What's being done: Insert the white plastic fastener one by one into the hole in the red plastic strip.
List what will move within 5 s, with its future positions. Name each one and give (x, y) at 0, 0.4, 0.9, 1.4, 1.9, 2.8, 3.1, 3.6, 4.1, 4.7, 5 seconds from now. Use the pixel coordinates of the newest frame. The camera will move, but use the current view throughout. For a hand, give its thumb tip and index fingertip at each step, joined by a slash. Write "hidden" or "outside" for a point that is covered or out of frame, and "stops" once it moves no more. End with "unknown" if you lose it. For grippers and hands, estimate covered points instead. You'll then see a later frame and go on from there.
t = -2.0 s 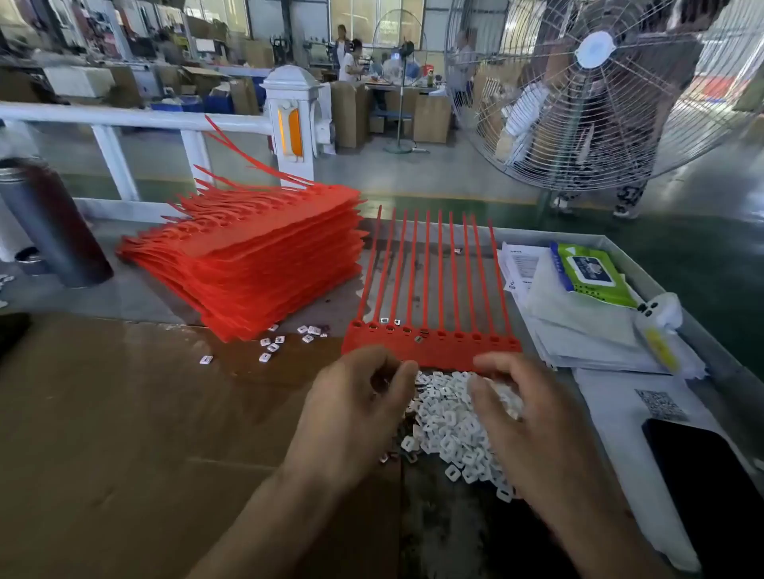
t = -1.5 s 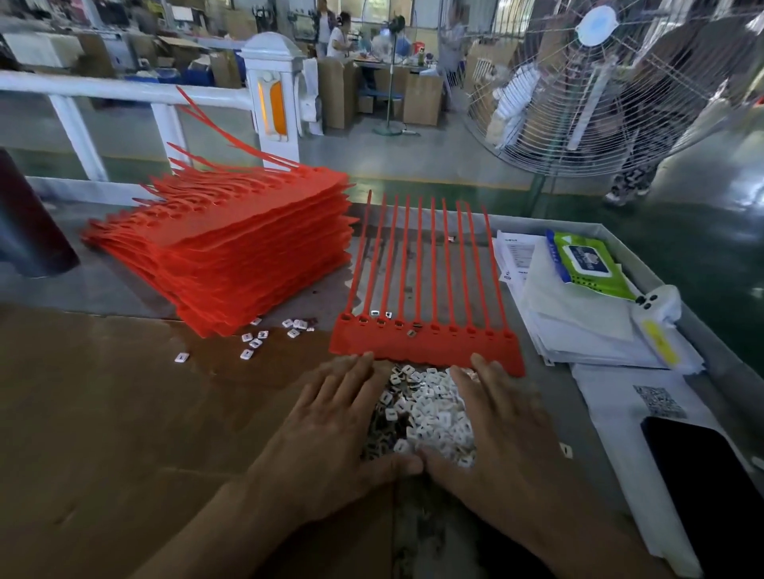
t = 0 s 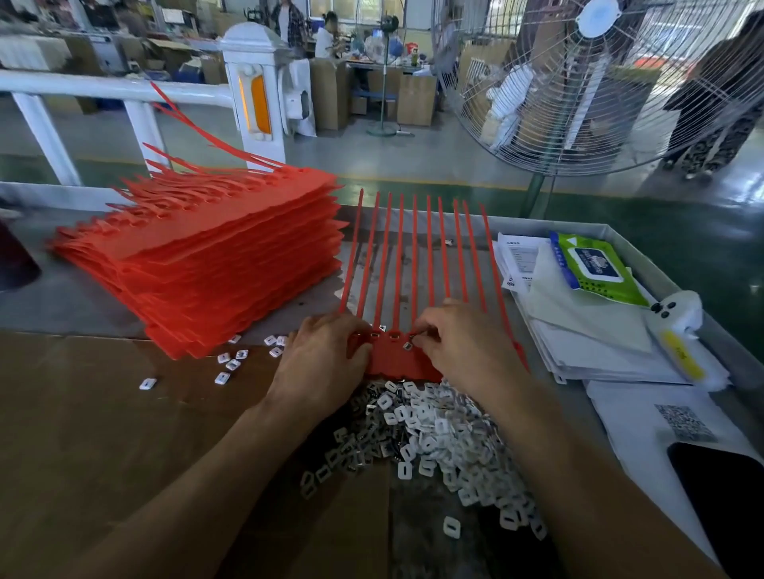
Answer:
right hand: (413, 331)/(412, 325) (415, 325)/(412, 328) (421, 326)/(420, 331) (416, 332)/(406, 328) (410, 338)/(405, 331) (409, 336)/(412, 333) (413, 339)/(414, 338) (413, 355)/(397, 357) (441, 328)/(420, 326) (427, 337)/(406, 331) (431, 331)/(417, 324)

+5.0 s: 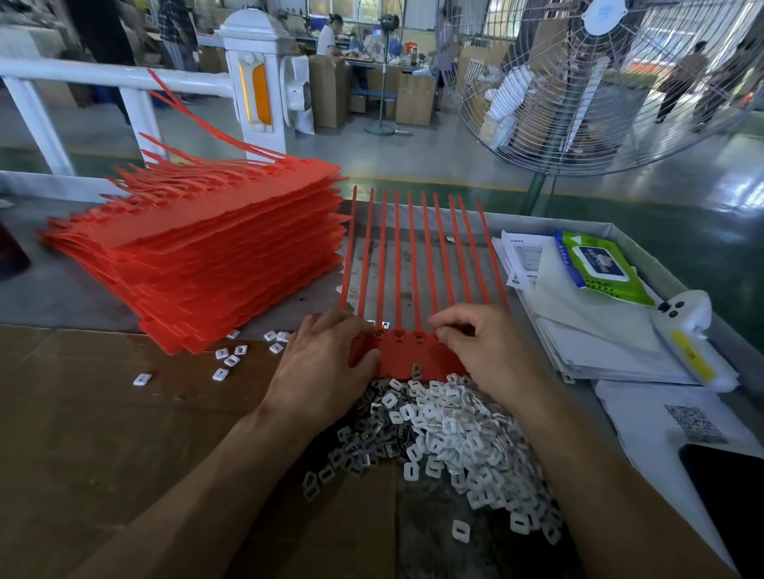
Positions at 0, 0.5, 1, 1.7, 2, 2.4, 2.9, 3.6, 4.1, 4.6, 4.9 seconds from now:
right hand: (439, 328)/(424, 321) (439, 320)/(438, 326) (439, 324)/(435, 334) (439, 326)/(438, 334) (444, 330)/(439, 341) (434, 336)/(436, 344) (417, 357)/(415, 359) (428, 336)/(417, 334) (468, 314)/(462, 319) (458, 324)/(455, 332) (460, 324)/(457, 330)

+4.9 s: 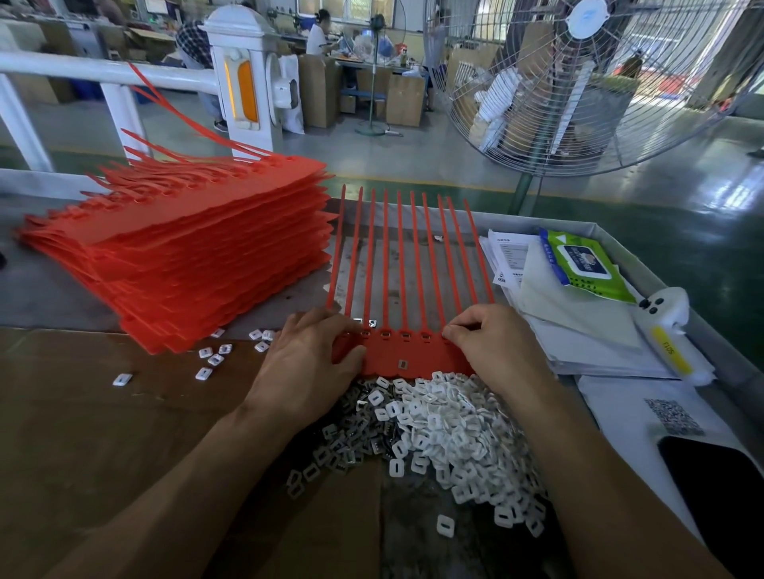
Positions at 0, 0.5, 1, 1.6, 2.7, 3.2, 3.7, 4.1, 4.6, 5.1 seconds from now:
right hand: (446, 322)/(443, 328) (445, 327)/(440, 333) (463, 328)/(439, 325) (466, 339)/(449, 348) (395, 365)/(404, 368) (461, 313)/(464, 327) (475, 326)/(480, 343) (466, 328)/(470, 347) (467, 325)/(472, 337) (466, 325)/(469, 329)

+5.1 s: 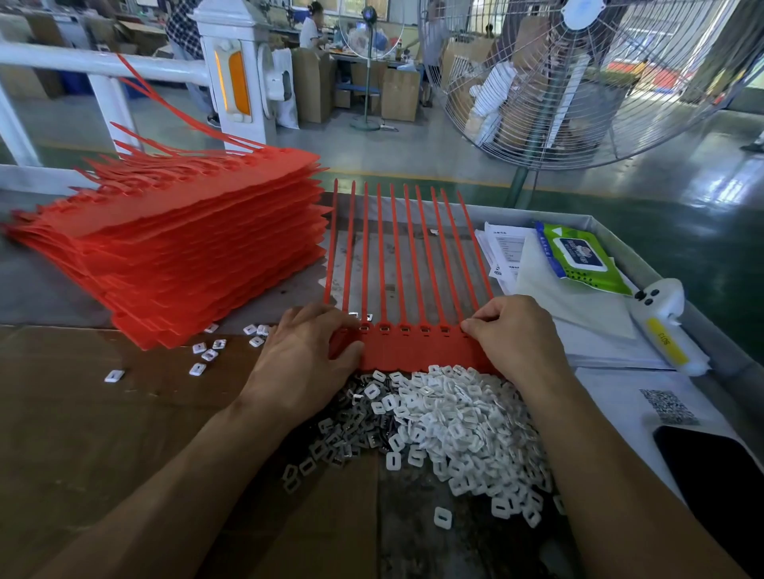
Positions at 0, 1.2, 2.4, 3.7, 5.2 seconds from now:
left hand: (362, 339)/(361, 314) (345, 332)/(361, 318) (361, 334)/(363, 318) (360, 335)/(362, 318) (354, 330)/(360, 315)
right hand: (463, 317)/(466, 321) (340, 401)/(347, 394) (381, 356)/(371, 353) (488, 322)/(481, 316) (418, 340)/(410, 337)

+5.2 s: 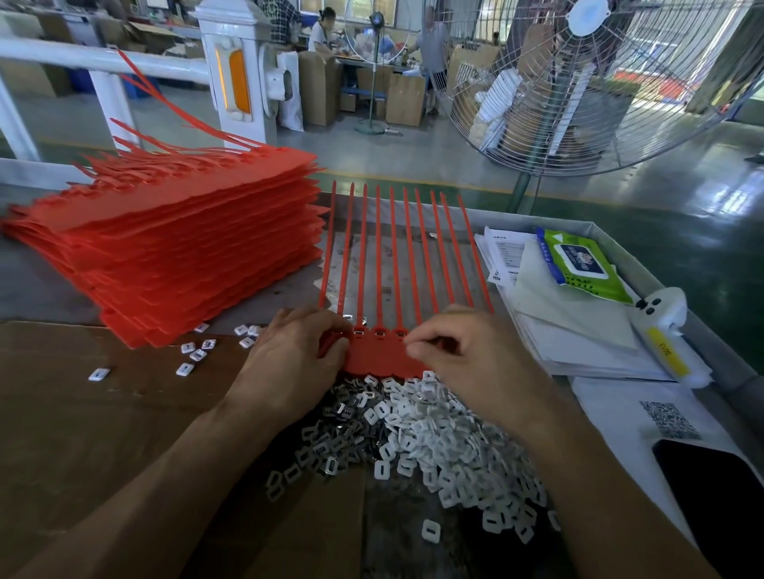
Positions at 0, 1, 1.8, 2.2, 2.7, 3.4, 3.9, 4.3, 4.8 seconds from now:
small white square plastic fastener: hidden hidden hidden hidden hidden hidden (401, 388) (395, 351) (390, 337)
left hand: (345, 333)/(352, 318) (349, 336)/(354, 319) (348, 336)/(355, 320) (348, 338)/(355, 323) (349, 339)/(355, 321) (348, 337)/(353, 319) (350, 338)/(355, 320) (350, 337)/(355, 324) (391, 354)/(391, 329)
right hand: (409, 346)/(401, 343) (375, 383)/(361, 381) (509, 329)/(501, 336) (507, 331)/(501, 340) (514, 324)/(506, 326) (411, 373)/(409, 369) (399, 386)/(397, 385) (397, 352)/(396, 354) (393, 340)/(393, 328)

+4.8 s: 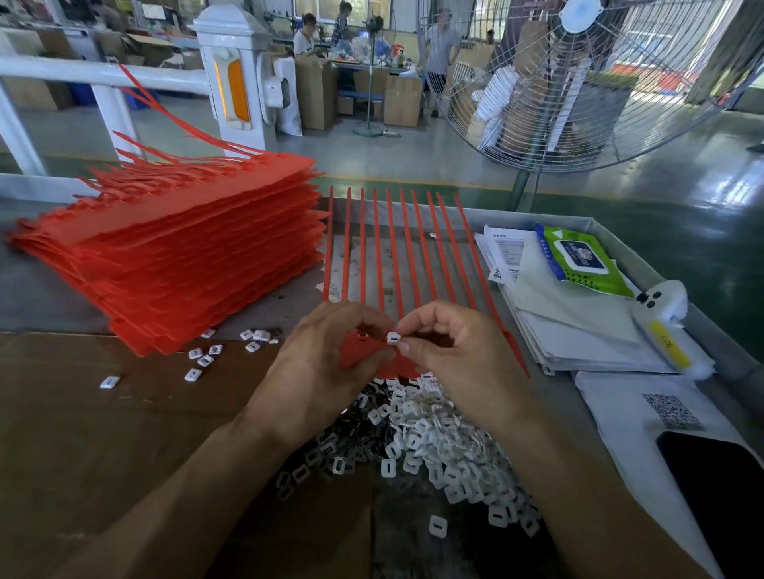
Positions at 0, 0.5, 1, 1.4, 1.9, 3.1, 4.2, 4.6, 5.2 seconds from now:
small white square plastic fastener: (393, 338) (332, 323) (320, 332) (321, 332) hidden hidden (321, 335) hidden hidden
small white square plastic fastener: hidden hidden hidden hidden hidden hidden (387, 380) (392, 340) (384, 341)
left hand: (394, 355)/(393, 330) (350, 321)/(347, 318) (321, 326)/(321, 322) (318, 322)/(321, 315) (308, 329)/(333, 315) (313, 337)/(329, 335) (335, 334)/(344, 320) (382, 349)/(395, 330) (380, 343)/(385, 332)
right hand: (396, 341)/(395, 328) (408, 347)/(397, 342) (399, 356)/(395, 362) (398, 357)/(396, 363) (398, 356)/(397, 362) (391, 399)/(392, 392) (393, 375)/(390, 382) (394, 341)/(391, 342) (400, 328)/(388, 333)

